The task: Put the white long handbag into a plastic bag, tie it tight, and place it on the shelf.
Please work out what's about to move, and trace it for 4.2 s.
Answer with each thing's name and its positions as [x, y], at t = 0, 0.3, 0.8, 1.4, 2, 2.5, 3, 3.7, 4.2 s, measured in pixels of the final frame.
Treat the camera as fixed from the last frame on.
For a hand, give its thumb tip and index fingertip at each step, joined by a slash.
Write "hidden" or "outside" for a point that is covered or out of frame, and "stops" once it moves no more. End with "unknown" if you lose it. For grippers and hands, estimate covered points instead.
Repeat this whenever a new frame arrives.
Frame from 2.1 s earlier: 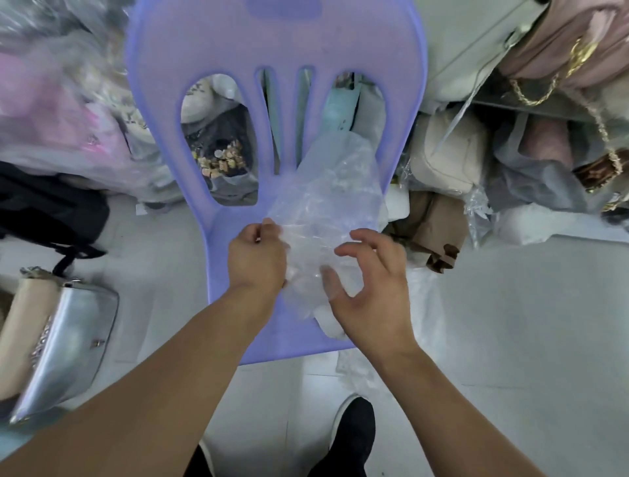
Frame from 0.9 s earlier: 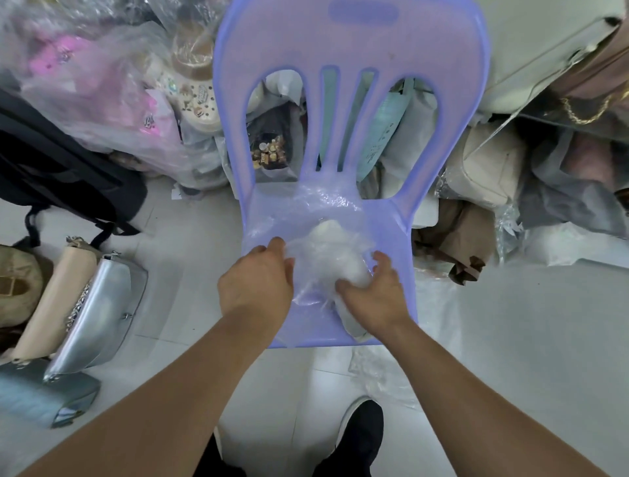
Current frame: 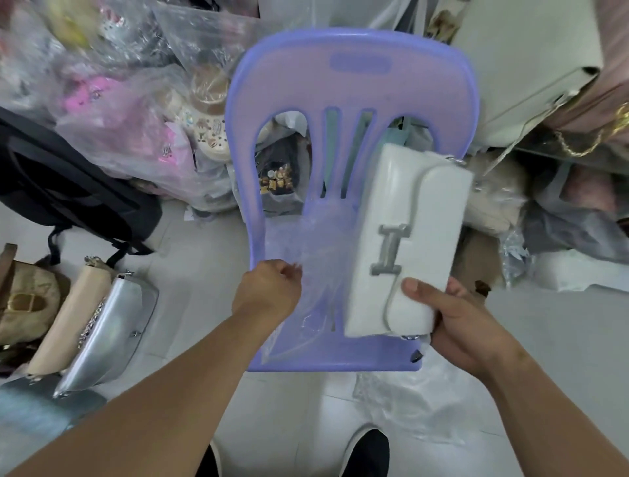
white long handbag with H clasp: [405, 241] [336, 289] [336, 302] [354, 285] [343, 307] [359, 282] [348, 283] [348, 263] [358, 235]
clear plastic bag: [310, 270] [285, 263] [314, 229] [310, 207] [277, 228] [351, 198] [349, 212] [355, 261] [340, 235]
left hand: [297, 262]/[292, 285] [299, 231]/[304, 237] [296, 196]/[289, 224] [337, 247]/[339, 231] [357, 259]/[343, 235] [349, 253]/[348, 249] [351, 263]/[316, 249] [324, 231]/[287, 252] [261, 195]/[257, 183]
right hand: [402, 288]/[392, 265] [360, 329]/[356, 303] [360, 341]/[362, 299] [354, 297]/[364, 289] [339, 330]/[344, 302] [360, 306]/[399, 265] [352, 303]/[373, 267] [402, 258]/[400, 242] [444, 216]/[423, 229]

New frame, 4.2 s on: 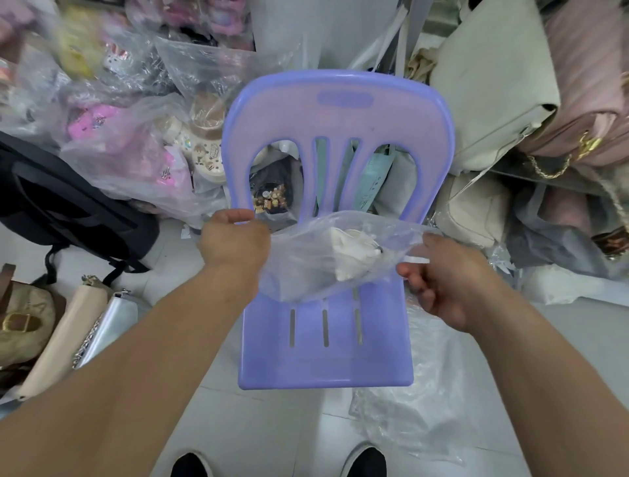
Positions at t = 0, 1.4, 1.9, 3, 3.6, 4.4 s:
white long handbag with H clasp: [346, 256] [345, 254] [343, 280] [339, 281] [340, 279] [341, 284]
clear plastic bag: [329, 256] [342, 238] [330, 241] [343, 275] stops
left hand: [255, 218]/[251, 207] [282, 176]/[268, 190] [369, 243]/[375, 181] [371, 253]/[364, 250] [371, 250]/[364, 240] [377, 251]/[370, 250]
right hand: [425, 237]/[407, 249] [414, 233]/[427, 218] [374, 234]/[377, 224] [381, 254]/[379, 255] [386, 254]/[379, 252] [381, 250]/[378, 253]

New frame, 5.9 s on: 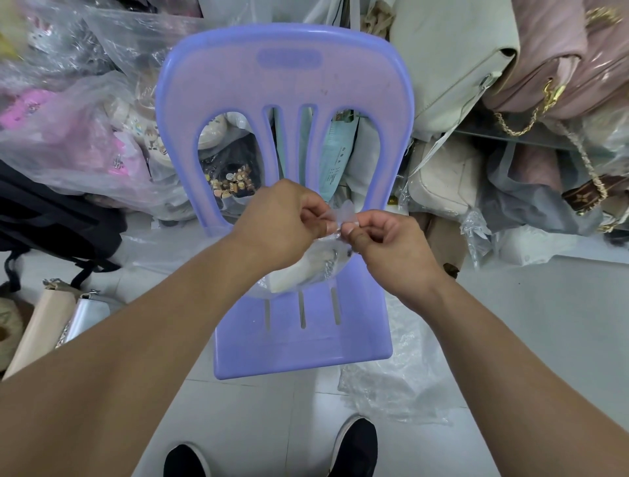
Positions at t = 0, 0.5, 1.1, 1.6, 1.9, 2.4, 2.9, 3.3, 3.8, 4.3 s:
white long handbag with H clasp: [307, 268] [308, 271] [307, 265] [308, 264] [306, 269] [304, 270] [294, 270] [290, 260] [284, 268] [276, 258]
clear plastic bag: [314, 261] [320, 260] [314, 258] [312, 257] [310, 262] [308, 263] [299, 265] [290, 264] [284, 270] [268, 245]
left hand: [334, 224]/[333, 224] [330, 221]/[336, 207] [325, 222]/[321, 222] [323, 232]/[315, 228] [311, 228]/[315, 232] [311, 233]/[307, 236] [304, 237]/[292, 237] [287, 228]/[280, 226] [278, 231]/[273, 223] [252, 231]/[238, 219]
right hand: [347, 226]/[341, 233] [343, 224]/[338, 233] [339, 222]/[336, 230] [339, 225]/[334, 232] [324, 232]/[324, 233] [316, 244]/[312, 231] [307, 240]/[307, 236] [297, 232]/[296, 227] [288, 239]/[282, 236] [286, 233]/[290, 215]

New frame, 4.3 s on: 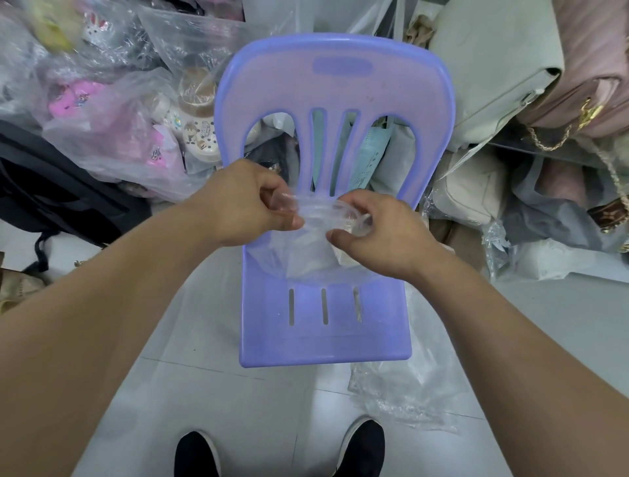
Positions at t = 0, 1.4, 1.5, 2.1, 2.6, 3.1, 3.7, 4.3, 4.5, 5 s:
white long handbag with H clasp: [319, 251] [315, 251] [316, 252] [319, 252] [324, 247] [326, 247] [326, 249] [322, 276] [327, 263] [356, 217]
clear plastic bag: [313, 238] [309, 245] [310, 245] [309, 243] [313, 238] [311, 240] [319, 249] [320, 285] [330, 280] [368, 244]
left hand: [301, 224]/[288, 212] [317, 211]/[315, 206] [305, 209]/[311, 206] [286, 207]/[302, 209] [294, 203]/[306, 206] [255, 201]/[280, 197] [290, 225]/[281, 227] [316, 244]/[331, 283] [332, 261]/[348, 276] [390, 254]/[369, 245]
right hand: [330, 228]/[333, 212] [317, 222]/[326, 228] [317, 222]/[328, 231] [316, 218]/[320, 224] [335, 220]/[334, 222] [353, 232]/[352, 234] [336, 269]/[349, 237] [355, 298]/[316, 258] [368, 295]/[324, 259] [460, 255]/[442, 203]

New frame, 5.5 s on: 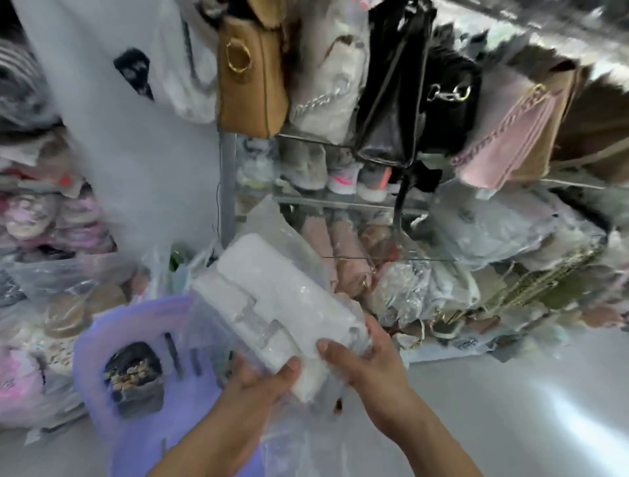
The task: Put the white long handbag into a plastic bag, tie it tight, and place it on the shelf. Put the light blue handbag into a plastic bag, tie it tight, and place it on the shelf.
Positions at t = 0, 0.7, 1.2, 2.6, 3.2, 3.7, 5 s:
white long handbag with H clasp: [280, 310] [458, 245] [470, 233] [455, 221] [455, 221] hidden hidden
clear plastic bag: [285, 310] [456, 254] [468, 241] [460, 227] [460, 227] hidden hidden
left hand: [299, 368]/[285, 337] [424, 275]/[410, 252] [483, 260]/[434, 222] [443, 240]/[433, 227] [361, 344]/[311, 279] unknown
right hand: [319, 351]/[332, 315] [489, 274]/[494, 264] [483, 246]/[493, 242] [494, 216]/[503, 208] [409, 307]/[412, 247] outside outside

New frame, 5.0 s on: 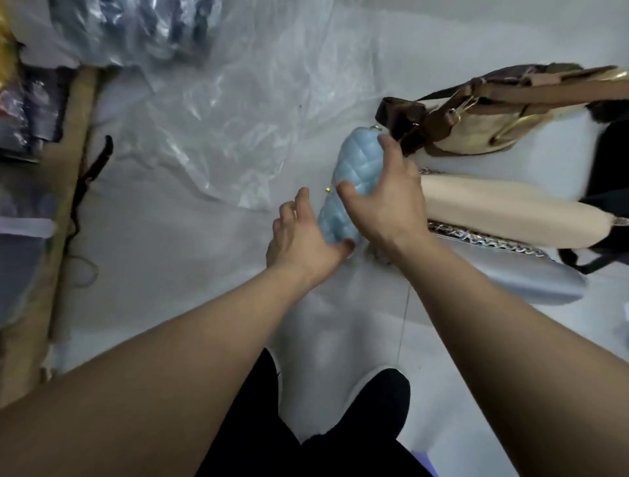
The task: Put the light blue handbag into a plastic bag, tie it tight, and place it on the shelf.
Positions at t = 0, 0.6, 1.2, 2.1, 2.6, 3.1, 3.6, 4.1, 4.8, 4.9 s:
light blue quilted handbag: [352, 182] [364, 161] outside outside outside outside stops
left hand: [354, 243]/[302, 187] [380, 229]/[345, 184] unknown
right hand: [342, 180]/[383, 135] [346, 164]/[411, 100] unknown

